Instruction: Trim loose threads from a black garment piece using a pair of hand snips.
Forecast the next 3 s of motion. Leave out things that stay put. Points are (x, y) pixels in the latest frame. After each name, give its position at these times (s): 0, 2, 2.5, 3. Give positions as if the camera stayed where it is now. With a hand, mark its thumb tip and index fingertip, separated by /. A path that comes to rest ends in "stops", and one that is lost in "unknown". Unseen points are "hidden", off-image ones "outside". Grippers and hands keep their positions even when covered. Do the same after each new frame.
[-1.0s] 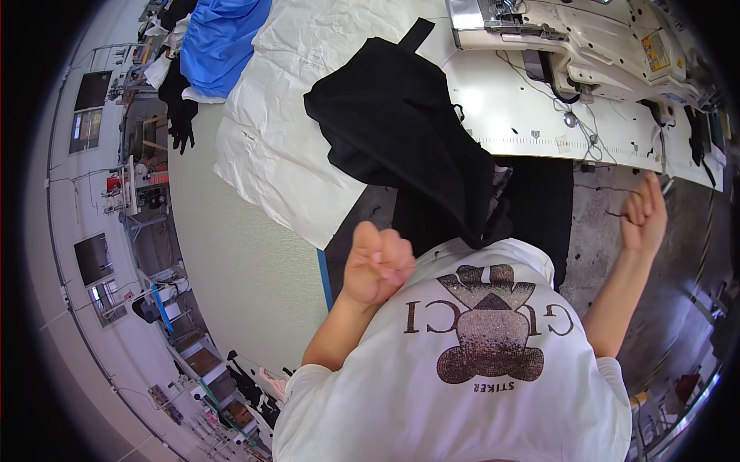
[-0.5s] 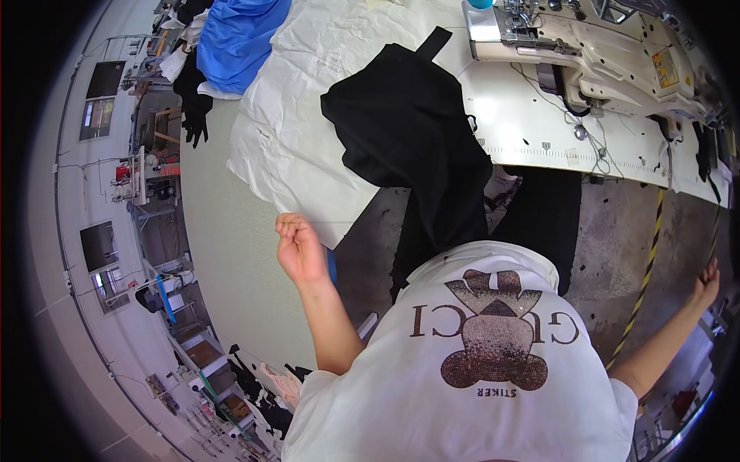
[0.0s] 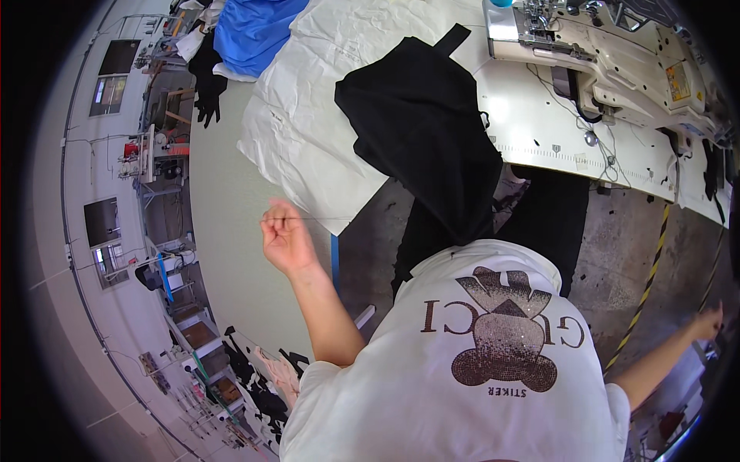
black garment piece: (422, 127) (422, 127) (422, 127) (432, 141)
left hand: (260, 220)/(263, 224) (392, 191)/(394, 187) (382, 198)/(380, 192) (380, 222)/(376, 213)

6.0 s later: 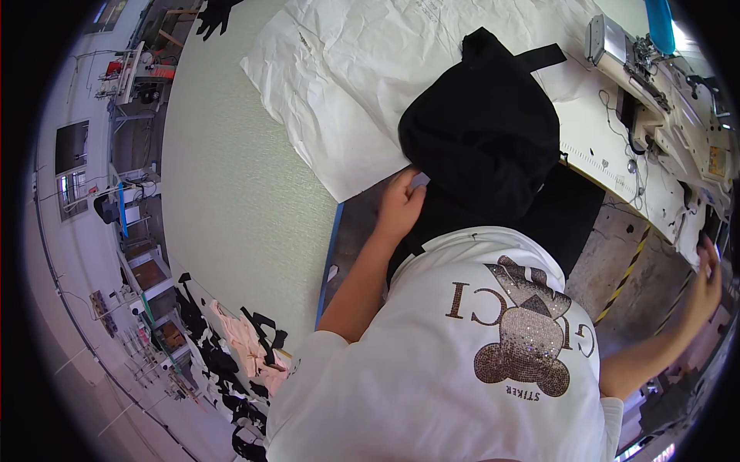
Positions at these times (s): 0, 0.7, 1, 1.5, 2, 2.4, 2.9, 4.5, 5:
black garment piece: (480, 133) (480, 129) (481, 130) (481, 131) (482, 132) (480, 132) (477, 141) (494, 124) (492, 123)
black hand snips: hidden hidden (491, 189) (488, 194) (495, 184) (498, 186) (546, 185) (564, 173) (549, 184)
left hand: (421, 189)/(421, 171) (449, 195)/(452, 186) (456, 208)/(455, 207) (445, 198)/(457, 202) (451, 189)/(452, 196) (447, 184)/(443, 184) (422, 185)/(418, 180) (514, 183)/(515, 174) (499, 182)/(498, 175)
right hand: (705, 257)/(708, 245) (471, 202)/(475, 192) (478, 197)/(480, 198) (475, 216)/(466, 216) (476, 207)/(473, 203) (481, 208)/(478, 205) (512, 205)/(515, 209) (524, 178)/(522, 159) (515, 185)/(514, 164)

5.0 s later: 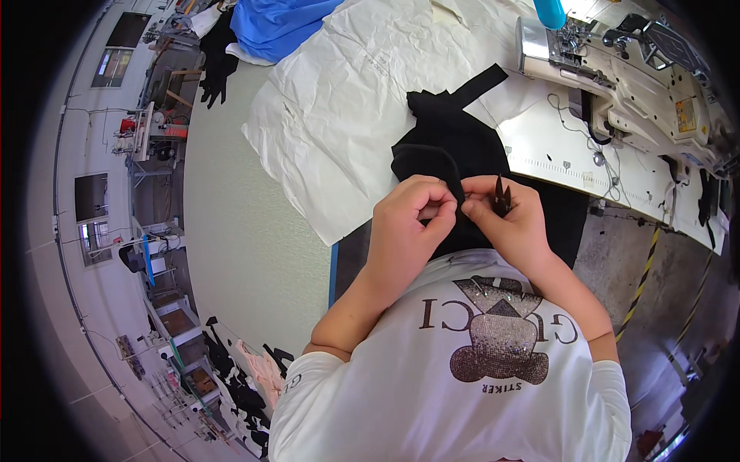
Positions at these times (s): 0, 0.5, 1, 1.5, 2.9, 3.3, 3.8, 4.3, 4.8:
black garment piece: (451, 152) (449, 152) (446, 153) (448, 158) (512, 218) (547, 204) (559, 215) stops
black hand snips: (502, 198) (502, 204) (511, 189) (521, 186) (601, 193) (652, 212) (582, 212) (569, 211) (567, 208)
left hand: (449, 205)/(445, 200) (451, 207)/(449, 202) (448, 202)/(446, 200) (416, 180)/(426, 182) (510, 188)/(515, 183) (546, 167)/(545, 175) (562, 209)/(558, 183) (560, 159)/(544, 183) (560, 157)/(544, 190)
right hand: (468, 205)/(464, 187) (473, 203)/(468, 187) (475, 201)/(468, 184) (481, 198)/(480, 175) (567, 184)/(570, 173) (643, 215)/(658, 194) (569, 218)/(596, 195) (557, 220)/(583, 200) (557, 215)/(581, 196)

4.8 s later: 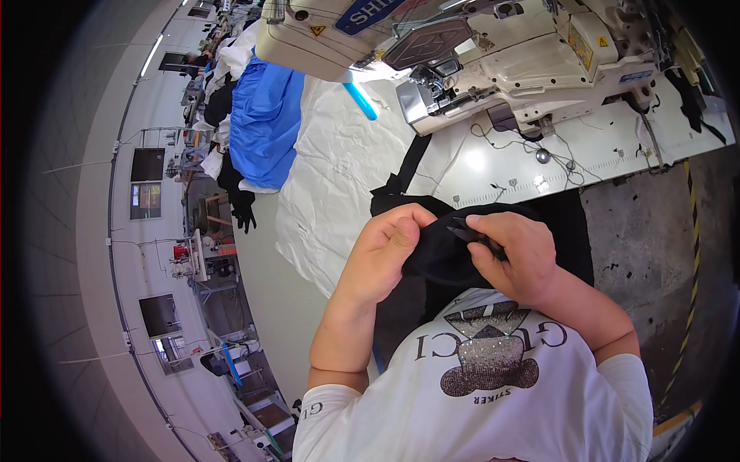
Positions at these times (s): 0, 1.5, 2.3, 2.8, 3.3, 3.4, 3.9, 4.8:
black garment piece: (443, 254) (456, 245) (448, 256) (451, 259) (453, 257) (450, 256) (443, 254) (442, 262)
black hand snips: (474, 236) hidden (483, 244) (494, 245) (503, 229) (500, 230) (484, 241) (480, 248)
left hand: (407, 216)/(439, 235) (412, 223)/(413, 219) (418, 236)/(422, 228) (429, 247)/(428, 239) (421, 238)/(423, 233) (419, 238)/(422, 232) (409, 233)/(413, 226) (418, 243)/(419, 233)
right hand: (476, 243)/(475, 222) (721, 239)/(718, 229) (466, 256)/(477, 225) (476, 249)/(483, 227) (493, 246)/(500, 211) (487, 247)/(494, 213) (475, 251)/(481, 226) (464, 262)/(475, 233)

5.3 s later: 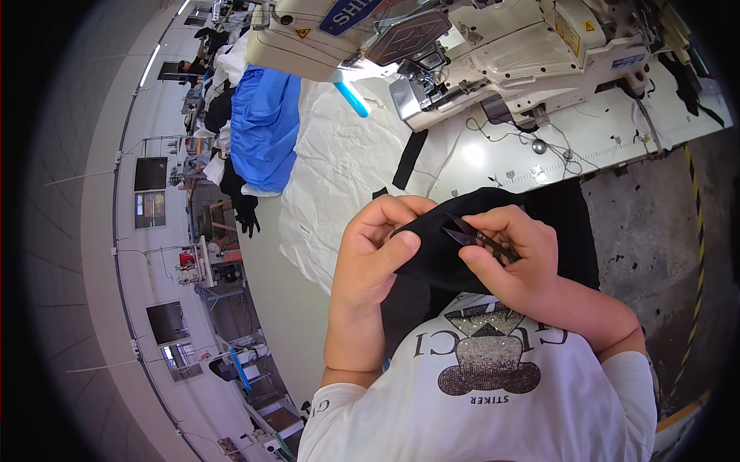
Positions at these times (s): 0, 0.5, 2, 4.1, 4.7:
black hand snips: (475, 237) (475, 236) (470, 178) (455, 238) (457, 236)
left hand: (414, 239)/(412, 227) (419, 240)/(417, 231) (431, 227)/(439, 227) (415, 229)/(426, 227) (415, 228)/(428, 230)
right hand: (463, 253)/(473, 223) (462, 248)/(471, 224) (470, 197)/(459, 174) (461, 249)/(445, 257) (460, 248)/(444, 252)

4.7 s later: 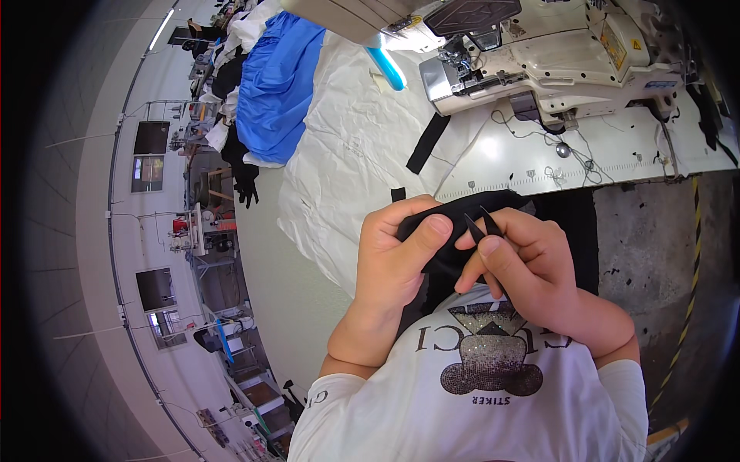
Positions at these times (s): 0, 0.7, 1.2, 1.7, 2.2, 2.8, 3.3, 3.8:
black hand snips: (484, 231) (484, 232) (492, 228) (515, 217) (500, 224) (483, 233) stops
left hand: (444, 217)/(455, 221) (445, 220)/(457, 223) (457, 228)/(461, 226) (444, 223)/(452, 213) stops
right hand: (486, 244)/(469, 247) (485, 245)/(468, 249) (491, 239)/(477, 246) (515, 221)/(495, 237) unknown

